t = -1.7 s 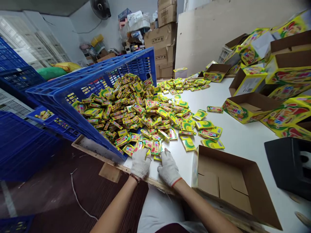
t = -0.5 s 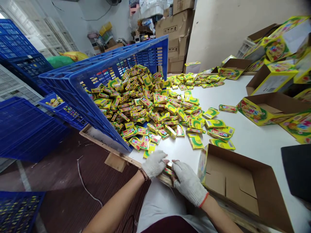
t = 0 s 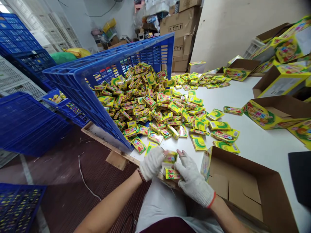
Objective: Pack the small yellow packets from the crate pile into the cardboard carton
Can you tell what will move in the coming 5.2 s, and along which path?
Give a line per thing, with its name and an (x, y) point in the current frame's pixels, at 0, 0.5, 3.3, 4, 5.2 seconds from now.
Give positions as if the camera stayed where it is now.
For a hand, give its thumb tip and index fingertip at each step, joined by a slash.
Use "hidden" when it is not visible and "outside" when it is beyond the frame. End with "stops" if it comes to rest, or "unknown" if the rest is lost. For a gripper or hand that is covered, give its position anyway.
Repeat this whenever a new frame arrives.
stack of yellow packets: (172, 171) (169, 169) (217, 196) (226, 195) (227, 195)
small bunch of yellow packets: (226, 147) (226, 147) (226, 147) (220, 145) (255, 211)
left hand: (161, 159)/(166, 151) (154, 156)/(154, 151) unknown
right hand: (181, 179)/(172, 169) (179, 178)/(167, 162) (209, 175)/(209, 181) (224, 148)/(216, 143) (230, 197)/(232, 196)

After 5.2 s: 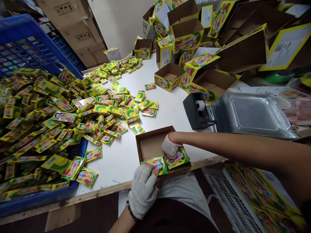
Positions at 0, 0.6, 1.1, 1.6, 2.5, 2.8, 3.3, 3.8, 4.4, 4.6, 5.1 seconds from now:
small bunch of yellow packets: (177, 158) (170, 163) (172, 163) (174, 164) (169, 164) stops
stack of yellow packets: hidden hidden hidden hidden (88, 177) (101, 170) (112, 182) (111, 171) (115, 169) (111, 170) (109, 182)
left hand: (152, 176)/(158, 169) (151, 177)/(156, 170) (160, 180)/(163, 171) (162, 182)/(167, 170) (98, 176)/(88, 176) (101, 181)/(97, 170) (93, 159)/(93, 153) (100, 166)/(103, 167) (110, 173)/(109, 169) (105, 172)/(106, 168) (99, 170)/(101, 167)
right hand: (163, 162)/(165, 158) (176, 162)/(169, 160) (171, 160)/(164, 157) (169, 165)/(169, 170) (154, 158)/(148, 152) (121, 192)/(109, 186) (116, 182)/(115, 180) (107, 171)/(117, 169) unknown

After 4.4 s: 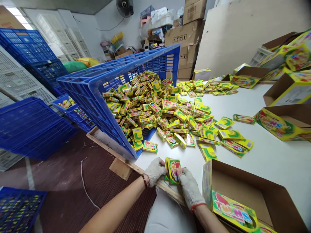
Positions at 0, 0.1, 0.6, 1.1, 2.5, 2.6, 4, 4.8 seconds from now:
stack of yellow packets: (173, 171) (174, 170) (165, 177) (152, 163) (164, 170) (165, 170) (257, 192) (230, 187)
left hand: (167, 170)/(166, 166) (165, 166)/(166, 163) (160, 160)/(163, 159) (163, 133)/(158, 132) unknown

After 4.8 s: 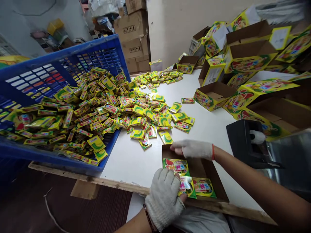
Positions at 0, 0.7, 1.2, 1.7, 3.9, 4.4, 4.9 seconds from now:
yellow packet: (183, 127) (199, 152) (192, 165) (193, 171) hidden hidden hidden
stack of yellow packets: hidden hidden hidden hidden (168, 125) (152, 135) (149, 143)
left hand: (188, 195)/(182, 177) (189, 195)/(184, 179) (188, 195)/(183, 176) (187, 194)/(184, 174) (139, 127)/(137, 121) (146, 126)/(144, 131) (139, 125)/(138, 123)
right hand: (174, 150)/(174, 152) (208, 155)/(201, 147) (198, 168)/(193, 162) (201, 178)/(190, 168) (165, 124)/(164, 123) (158, 136)/(151, 134) (154, 144)/(150, 142)

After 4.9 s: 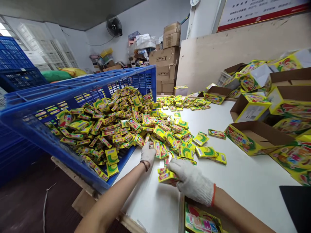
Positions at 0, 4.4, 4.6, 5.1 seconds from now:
stack of yellow packets: (168, 176) (173, 191) (145, 177) (149, 218)
left hand: (157, 148)/(156, 145) (176, 207)/(156, 166) (152, 189)/(138, 166) (133, 175)/(133, 168)
right hand: (174, 179)/(169, 174) (188, 213)/(184, 176) (152, 192)/(149, 168) (161, 219)/(147, 202)

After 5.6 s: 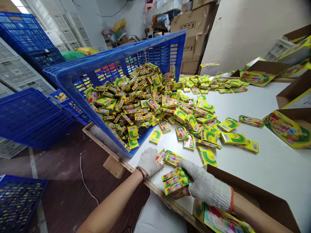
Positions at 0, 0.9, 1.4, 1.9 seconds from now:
stack of yellow packets: (176, 181) (174, 159) (158, 149) (152, 156)
right hand: (186, 193)/(175, 167) (176, 161)/(173, 149) (155, 155)/(162, 141) (151, 168)/(151, 141)

